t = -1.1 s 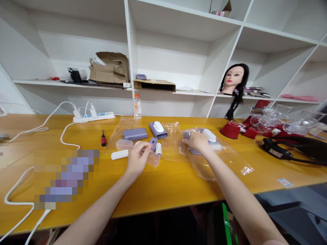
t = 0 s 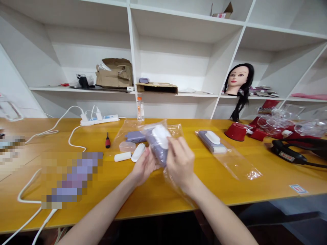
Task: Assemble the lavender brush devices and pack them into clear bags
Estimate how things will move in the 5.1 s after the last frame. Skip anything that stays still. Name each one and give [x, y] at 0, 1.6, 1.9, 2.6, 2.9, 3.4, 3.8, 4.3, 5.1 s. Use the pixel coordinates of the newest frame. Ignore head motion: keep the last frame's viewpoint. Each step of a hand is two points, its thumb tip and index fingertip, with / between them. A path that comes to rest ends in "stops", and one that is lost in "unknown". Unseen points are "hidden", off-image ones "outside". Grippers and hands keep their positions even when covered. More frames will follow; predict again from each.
lavender brush device body: [159, 144] [180, 154] [206, 157] [239, 160] [217, 155] [147, 152] [144, 149] [142, 146] [141, 147]
clear plastic bag: [167, 157] [168, 134] [181, 133] [188, 140] [184, 139] [170, 137] stops
clear plastic cap: hidden hidden [190, 140] [213, 137] [196, 136] [140, 132] [139, 130] [137, 128] [136, 128]
white oval brush head: [161, 135] [184, 147] [202, 150] [241, 153] [219, 148] [154, 147] [151, 145] [149, 144] [147, 144]
left hand: [148, 144]/[161, 139] [154, 123]/[155, 123] [190, 141]/[184, 132] [194, 143]/[191, 134] [186, 133]/[188, 131] [136, 124]/[144, 126] [126, 128]/[149, 126] [127, 130]/[149, 129] [126, 131]/[151, 131]
right hand: [172, 146]/[164, 139] [192, 167]/[193, 167] [216, 165]/[220, 168] [263, 172]/[257, 166] [232, 165]/[231, 161] [160, 167]/[162, 167] [157, 165]/[159, 166] [153, 163]/[159, 163] [149, 176]/[153, 165]

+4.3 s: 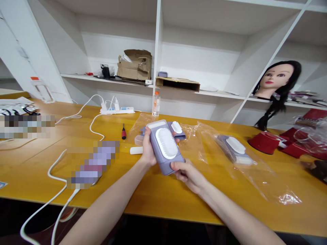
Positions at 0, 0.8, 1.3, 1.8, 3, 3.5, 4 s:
lavender brush device body: [165, 147] [165, 148] [167, 146] [167, 142] [164, 148] [170, 169] [164, 167]
clear plastic cap: [156, 125] [157, 125] [152, 126] [159, 124] [172, 128] [193, 151] [210, 145]
white oval brush head: [166, 143] [165, 144] [169, 143] [169, 136] [167, 140] [175, 168] [170, 164]
left hand: [146, 126]/[168, 127] [146, 127]/[171, 130] [146, 129]/[167, 128] [162, 133]/[166, 131] [165, 135]/[174, 138] [175, 159]/[182, 155] [170, 155]/[181, 157]
right hand: [171, 165]/[177, 166] [167, 179]/[170, 167] [169, 176]/[176, 141] [177, 155]/[178, 145] [183, 154]/[185, 145] [191, 141]/[181, 139] [205, 135]/[197, 136]

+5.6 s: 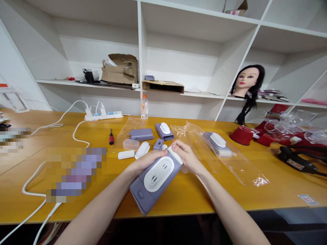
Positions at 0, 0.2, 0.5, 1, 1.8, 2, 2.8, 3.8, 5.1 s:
lavender brush device body: [155, 181] [155, 177] [142, 147] [147, 150] [153, 151] [150, 148] [158, 153] [158, 156] [151, 146]
small white roller: [175, 155] [181, 146] [177, 148] [172, 151] hidden hidden hidden hidden hidden
white oval brush head: [159, 174] [159, 170] [137, 139] [144, 142] [152, 145] [150, 140] [165, 146] [166, 149] [162, 140]
right hand: [172, 145]/[174, 151] [183, 136]/[182, 142] [175, 144]/[176, 145] [170, 145]/[172, 145] [160, 149]/[162, 133] [150, 156]/[159, 135] [162, 138]/[163, 141] [164, 134]/[163, 141] [157, 148]/[164, 131]

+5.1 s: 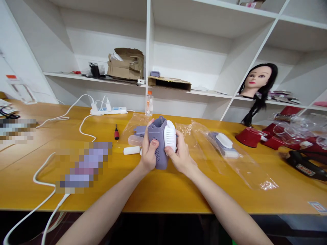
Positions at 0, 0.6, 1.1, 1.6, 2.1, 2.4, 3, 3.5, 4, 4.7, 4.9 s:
lavender brush device body: [159, 144] [164, 138] [165, 139] [167, 141] [169, 143] [169, 144] [158, 141] [163, 144] [146, 133] [151, 136] [150, 135]
white oval brush head: [170, 138] [172, 135] [170, 135] [168, 134] [171, 136] [174, 138] [167, 138] [173, 142] [182, 147] [174, 168] [174, 170]
left hand: [156, 137]/[154, 123] [156, 135]/[156, 125] [162, 139]/[157, 127] [157, 137]/[159, 128] [159, 139]/[160, 130] unknown
right hand: [164, 147]/[172, 129] [168, 152]/[180, 121] [172, 154]/[178, 121] [174, 155]/[173, 131] [175, 157]/[172, 134] [176, 157]/[174, 130] [169, 139]/[171, 131] [175, 137]/[174, 131] [176, 141]/[173, 146] [165, 157]/[163, 142] [159, 156]/[160, 143]

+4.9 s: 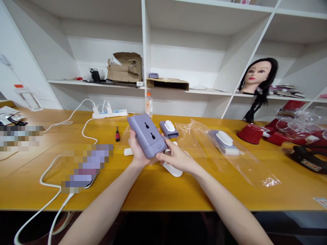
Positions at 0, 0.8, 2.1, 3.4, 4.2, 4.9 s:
right hand: [157, 155]/[158, 142] [160, 158]/[166, 154] [156, 156]/[158, 149] [163, 148]/[163, 140] [158, 162]/[159, 136] [153, 159]/[159, 136]

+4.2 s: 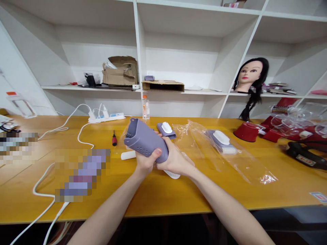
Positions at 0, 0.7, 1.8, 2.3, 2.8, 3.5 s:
lavender brush device body: [146, 141] [140, 139] [141, 138] [141, 140] [149, 140] [156, 137]
left hand: [159, 147]/[155, 135] [150, 142]/[146, 130] [151, 136]/[146, 133] [149, 135]/[144, 133] [149, 133]/[148, 132] [157, 129]/[156, 129]
right hand: [155, 165]/[156, 139] [150, 161]/[156, 138] [154, 155]/[158, 149] [154, 154]/[159, 150] [154, 159]/[155, 152] [156, 158]/[158, 150]

